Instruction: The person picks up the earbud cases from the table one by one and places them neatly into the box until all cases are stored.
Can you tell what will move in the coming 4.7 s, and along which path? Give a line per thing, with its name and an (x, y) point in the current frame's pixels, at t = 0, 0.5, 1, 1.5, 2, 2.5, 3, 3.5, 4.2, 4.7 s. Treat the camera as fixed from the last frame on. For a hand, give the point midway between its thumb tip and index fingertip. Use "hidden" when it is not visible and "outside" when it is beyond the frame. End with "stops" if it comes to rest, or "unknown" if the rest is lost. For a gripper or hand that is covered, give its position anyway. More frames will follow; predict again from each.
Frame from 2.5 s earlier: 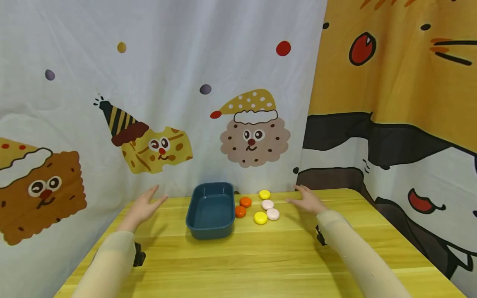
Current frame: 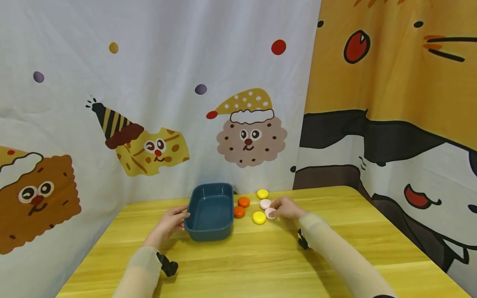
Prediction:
pink round earbud case: (271, 214) (270, 213) (270, 213) (271, 212) (272, 206) (270, 200) (266, 197) (267, 191) (265, 188) (263, 186)
right hand: (271, 212) (267, 215) (268, 215) (270, 213) (271, 209) (269, 202) (266, 198) (267, 192) (264, 189) (263, 187)

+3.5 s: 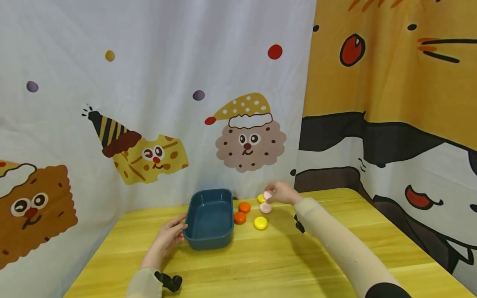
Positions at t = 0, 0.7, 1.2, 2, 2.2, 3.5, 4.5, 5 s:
pink round earbud case: (268, 195) (265, 192) (264, 190) (254, 190) (252, 190) (240, 184) (231, 184) (227, 184)
right hand: (267, 197) (265, 194) (263, 192) (254, 192) (252, 192) (239, 186) (230, 185) (225, 184)

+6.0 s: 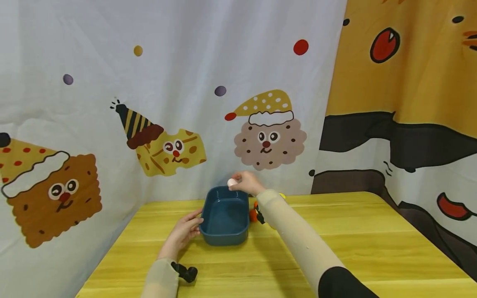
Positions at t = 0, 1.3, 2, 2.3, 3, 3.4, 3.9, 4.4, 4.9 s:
pink round earbud case: (232, 182) (224, 184) (219, 185) (217, 185) (217, 188) (216, 189) (217, 192) (214, 203) (223, 202)
right hand: (231, 184) (223, 186) (218, 187) (215, 187) (216, 189) (215, 191) (216, 195) stops

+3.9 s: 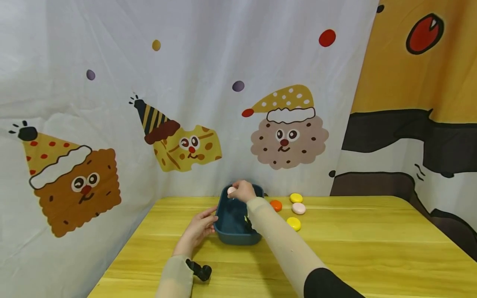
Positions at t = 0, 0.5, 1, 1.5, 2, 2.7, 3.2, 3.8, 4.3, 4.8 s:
pink round earbud case: (232, 190) (229, 201) (238, 200) stops
right hand: (231, 193) (232, 195) (233, 194) (237, 187) (263, 184) (295, 196) (300, 204) (298, 207) stops

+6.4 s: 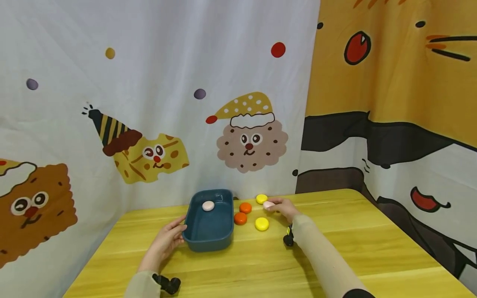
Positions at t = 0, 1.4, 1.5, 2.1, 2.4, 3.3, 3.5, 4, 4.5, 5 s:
pink round earbud case: (269, 205) (270, 193) (270, 192) (269, 188) (266, 186) (257, 183) (255, 185) (248, 185) (241, 185) (238, 185)
right hand: (269, 205) (270, 193) (270, 192) (269, 188) (266, 186) (258, 183) (255, 185) (248, 185) (241, 186) (237, 186)

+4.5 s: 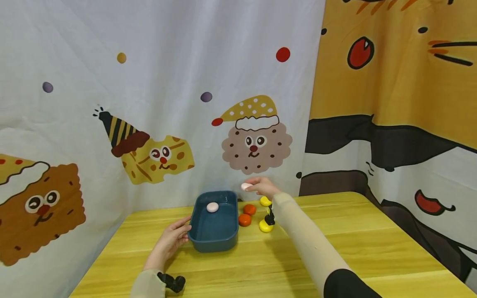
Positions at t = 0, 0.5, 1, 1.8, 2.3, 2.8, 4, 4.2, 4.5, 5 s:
pink round earbud case: (246, 186) (243, 186) (238, 188) (228, 186) (222, 188) (225, 191) (226, 196) (222, 201) (223, 206) (223, 206)
right hand: (246, 187) (242, 187) (238, 188) (229, 186) (223, 188) (225, 190) (227, 195) (227, 195) (227, 194) (229, 187)

